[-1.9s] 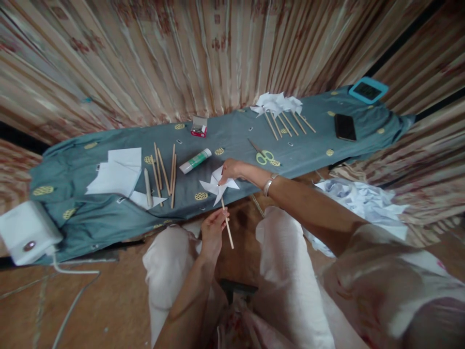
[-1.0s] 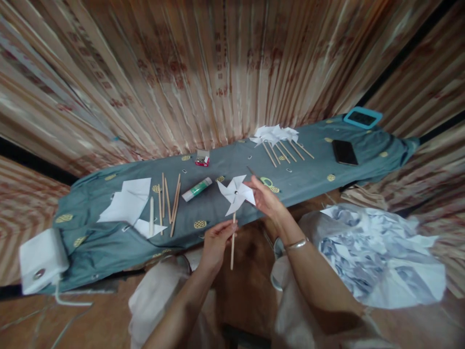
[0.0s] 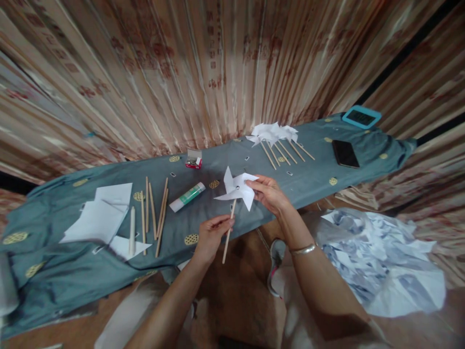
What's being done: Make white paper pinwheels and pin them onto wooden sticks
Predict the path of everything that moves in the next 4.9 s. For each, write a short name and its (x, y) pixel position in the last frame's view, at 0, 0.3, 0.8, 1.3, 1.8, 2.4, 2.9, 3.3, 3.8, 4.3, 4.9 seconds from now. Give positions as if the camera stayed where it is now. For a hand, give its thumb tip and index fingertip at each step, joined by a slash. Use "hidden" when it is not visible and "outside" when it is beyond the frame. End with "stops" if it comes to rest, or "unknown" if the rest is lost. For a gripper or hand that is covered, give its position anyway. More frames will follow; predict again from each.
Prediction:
right hand: (244, 183)/(245, 181) (239, 186)/(239, 184) (236, 190)/(237, 188) (244, 184)/(246, 185) (240, 190)/(241, 187) (236, 195)/(238, 191) (247, 180)/(248, 185) (245, 185)/(246, 185) (244, 188)/(246, 185) (242, 192)/(245, 187) (240, 198)/(242, 193)

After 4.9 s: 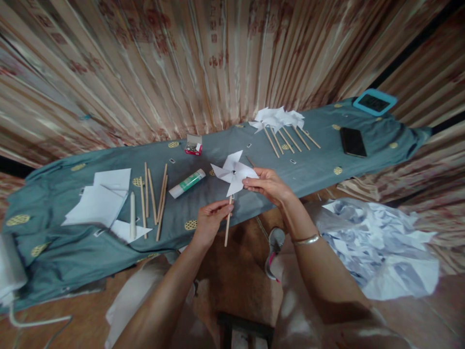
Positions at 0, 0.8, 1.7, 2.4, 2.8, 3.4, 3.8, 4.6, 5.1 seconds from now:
right hand: (240, 184)/(243, 180) (250, 167)/(250, 174) (245, 176)/(247, 176) (242, 177)/(245, 176) (247, 165)/(247, 173) (248, 177)/(249, 170) (247, 180)/(248, 173) (242, 182)/(244, 178) (253, 167)/(251, 173)

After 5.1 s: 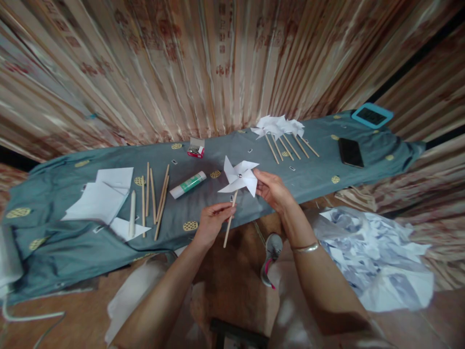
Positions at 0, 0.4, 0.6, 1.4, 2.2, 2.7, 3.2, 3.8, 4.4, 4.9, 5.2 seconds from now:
white paper pinwheel on wooden stick: (238, 187) (238, 186) (237, 185) (232, 181) (234, 182) (230, 182) (226, 180) (224, 181) (224, 179) (227, 177) (228, 177)
left hand: (238, 209)/(235, 205) (239, 208)/(235, 205) (238, 208)/(235, 204) (234, 204)/(231, 201) (235, 206)/(233, 203) (231, 204)/(229, 201) (227, 203)/(226, 201) (225, 202)/(224, 200) (226, 201)/(224, 199) (228, 200)/(225, 197) (231, 200)/(227, 197)
right hand: (254, 171)/(252, 177) (250, 176)/(250, 178) (247, 177)/(248, 179) (245, 172)/(244, 183) (248, 168)/(255, 171) (243, 169)/(249, 172) (238, 173)/(243, 175) (236, 174)/(240, 176) (236, 176)/(241, 177) (238, 175)/(243, 179) (239, 177)/(243, 180)

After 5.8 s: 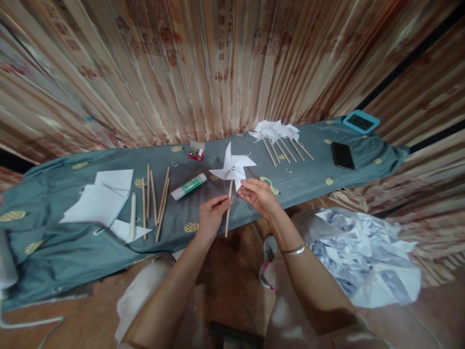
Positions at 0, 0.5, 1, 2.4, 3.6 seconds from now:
white paper pinwheel on wooden stick: (232, 177) (229, 180) (220, 178) (221, 171) (241, 165)
left hand: (235, 199)/(231, 197) (231, 200)/(229, 197) (223, 200)/(221, 198) (223, 200)/(224, 201) (230, 212)/(235, 211)
right hand: (239, 181)/(243, 185) (230, 186)/(234, 190) (223, 189)/(227, 192) (220, 216)/(224, 219) (237, 209)/(239, 212)

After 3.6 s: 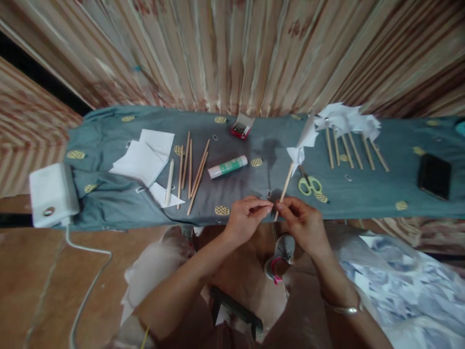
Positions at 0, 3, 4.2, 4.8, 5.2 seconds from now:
white paper pinwheel on wooden stick: (299, 155) (316, 131) stops
left hand: (271, 208)/(276, 208) (264, 210)/(269, 210) (261, 211)/(266, 210) (262, 208)/(265, 209) (265, 207)/(268, 208)
right hand: (278, 205)/(277, 208) (309, 152)/(315, 139) (319, 148)/(327, 147) (335, 149)/(338, 151) (345, 149)/(346, 151)

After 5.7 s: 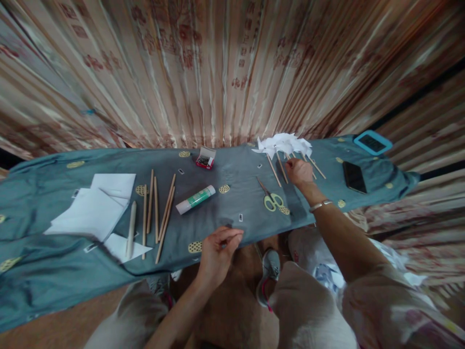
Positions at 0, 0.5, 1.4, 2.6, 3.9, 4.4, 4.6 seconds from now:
white paper pinwheel on wooden stick: (269, 158) (269, 158) (269, 158) (277, 152) stops
right hand: (287, 164)/(287, 166) (274, 167)/(278, 170) (287, 166)/(291, 168) (281, 166)/(284, 169) (301, 164)/(304, 166) (301, 163)/(302, 164) (292, 165)/(294, 168)

